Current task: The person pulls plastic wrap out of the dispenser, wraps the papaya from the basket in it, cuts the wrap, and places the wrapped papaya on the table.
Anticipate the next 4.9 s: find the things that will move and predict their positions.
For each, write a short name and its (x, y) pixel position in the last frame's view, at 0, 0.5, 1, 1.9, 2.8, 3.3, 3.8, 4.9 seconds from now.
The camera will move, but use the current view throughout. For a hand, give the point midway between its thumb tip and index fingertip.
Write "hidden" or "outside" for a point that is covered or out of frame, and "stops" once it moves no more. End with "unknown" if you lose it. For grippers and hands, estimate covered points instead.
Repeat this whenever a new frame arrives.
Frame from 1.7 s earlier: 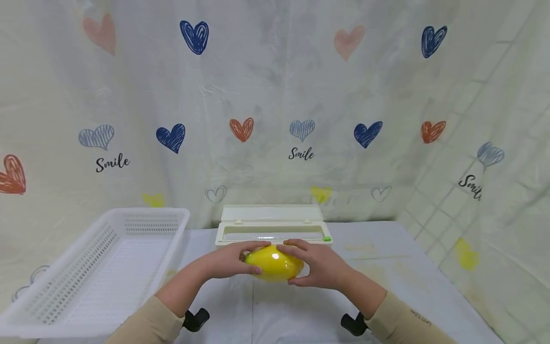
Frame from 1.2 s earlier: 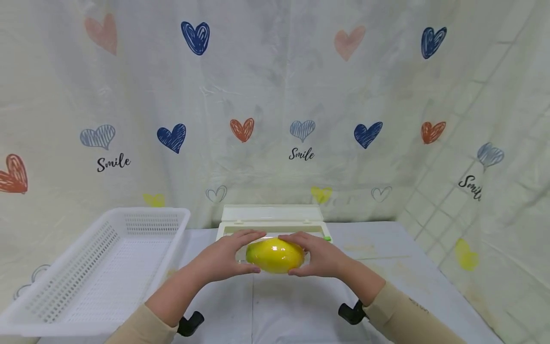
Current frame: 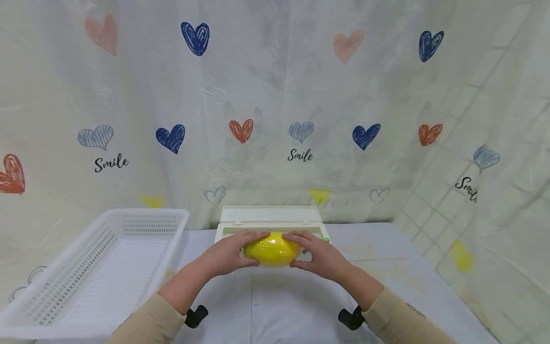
yellow papaya: (272, 249) (274, 229) (273, 209) (272, 189) (274, 268) (273, 280) (270, 276) (271, 275)
clear plastic wrap sheet: (272, 247) (274, 230) (273, 211) (272, 193) (275, 265) stops
left hand: (272, 250) (272, 231) (273, 209) (270, 188) (274, 267) (273, 278) (270, 274) (268, 275)
right hand: (295, 252) (297, 233) (296, 212) (296, 190) (297, 268) (293, 280) (291, 277) (300, 272)

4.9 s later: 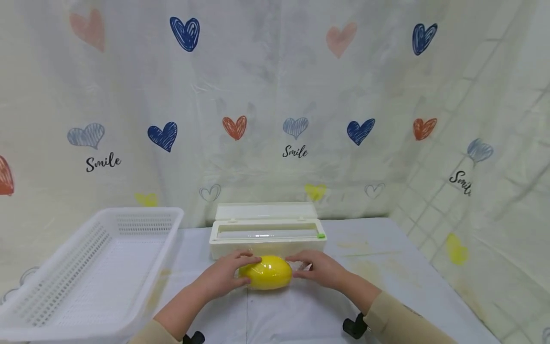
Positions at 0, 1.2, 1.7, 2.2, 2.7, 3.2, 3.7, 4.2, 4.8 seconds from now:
clear plastic wrap sheet: (268, 267) (280, 268) stops
green cutter slider: (321, 235) (321, 235) (321, 235) (321, 235) (323, 237) (319, 237) (316, 236) (313, 237) (307, 237)
left hand: (263, 272) (274, 250) (299, 234) (317, 235) (329, 239) (327, 242) (324, 241) (321, 240) (316, 240)
right hand: (295, 269) (322, 239) stops

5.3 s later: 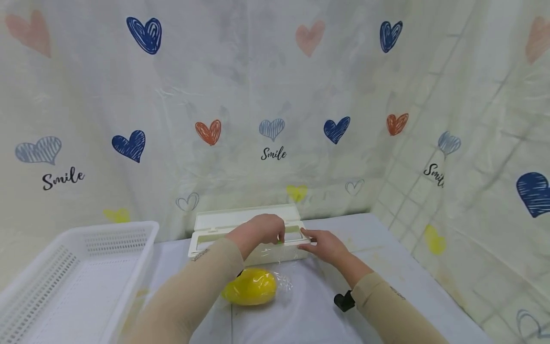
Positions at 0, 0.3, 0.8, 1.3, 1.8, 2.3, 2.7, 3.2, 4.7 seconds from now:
clear plastic wrap sheet: (257, 279) (257, 279) (257, 279) (257, 279) (257, 279) (240, 287) (247, 285) (248, 289) (252, 299)
green cutter slider: (278, 241) (262, 243) (238, 245) (195, 250) hidden hidden hidden hidden (194, 251)
left hand: (287, 244) (272, 246) (247, 248) (204, 254) (207, 257) (211, 255) (214, 255) (210, 262) (208, 311)
right hand: (308, 239) (307, 239) (307, 239) (307, 239) (307, 239) (307, 239) (310, 243) (309, 252) (314, 298)

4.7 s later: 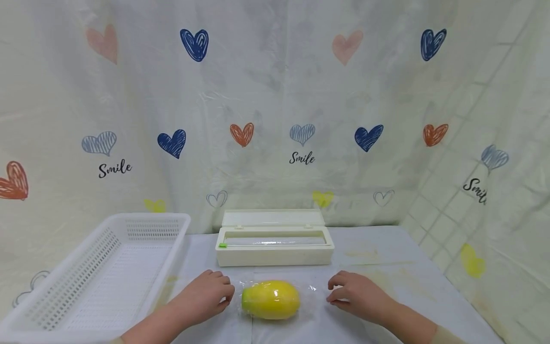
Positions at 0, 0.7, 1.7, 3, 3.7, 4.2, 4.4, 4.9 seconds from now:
left hand: (233, 304) (236, 294) (266, 299) (259, 291) (267, 295) (275, 296) (278, 295) (277, 307)
right hand: (337, 305) (339, 294) (291, 281) (290, 285) (285, 285) (291, 293) (294, 294) (299, 294)

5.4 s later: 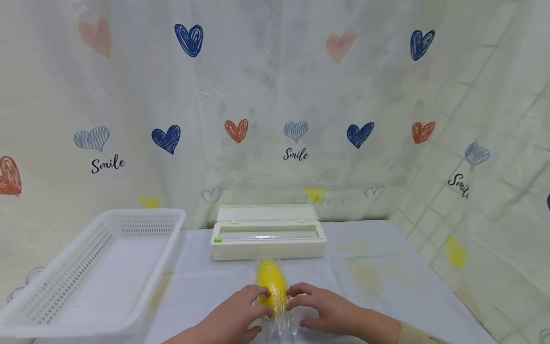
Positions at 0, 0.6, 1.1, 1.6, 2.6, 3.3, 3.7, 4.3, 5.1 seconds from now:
clear plastic wrap sheet: (274, 295) (274, 290) stops
left hand: (275, 326) (278, 317) (281, 303) (276, 300) (280, 284) (279, 281) (280, 283) (278, 281) (275, 286)
right hand: (300, 320) (295, 313) (293, 299) (290, 294) (285, 296) (284, 281) (285, 283) (286, 280) (293, 293)

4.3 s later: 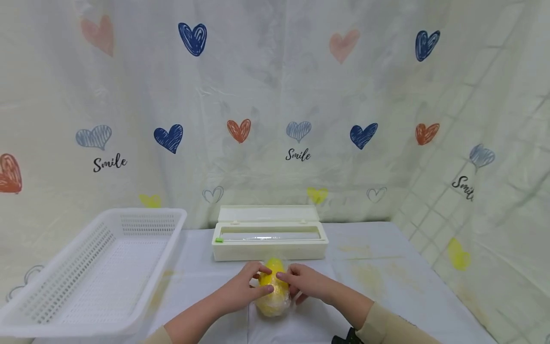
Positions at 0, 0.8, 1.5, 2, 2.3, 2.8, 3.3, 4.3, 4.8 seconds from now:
left hand: (280, 283) (277, 287) (273, 283) (279, 288) (282, 286) (278, 285) (270, 286) (263, 288) (264, 284)
right hand: (288, 282) (295, 295) (295, 292) (294, 273) (290, 269) (289, 274) (290, 286) (287, 281) (285, 284)

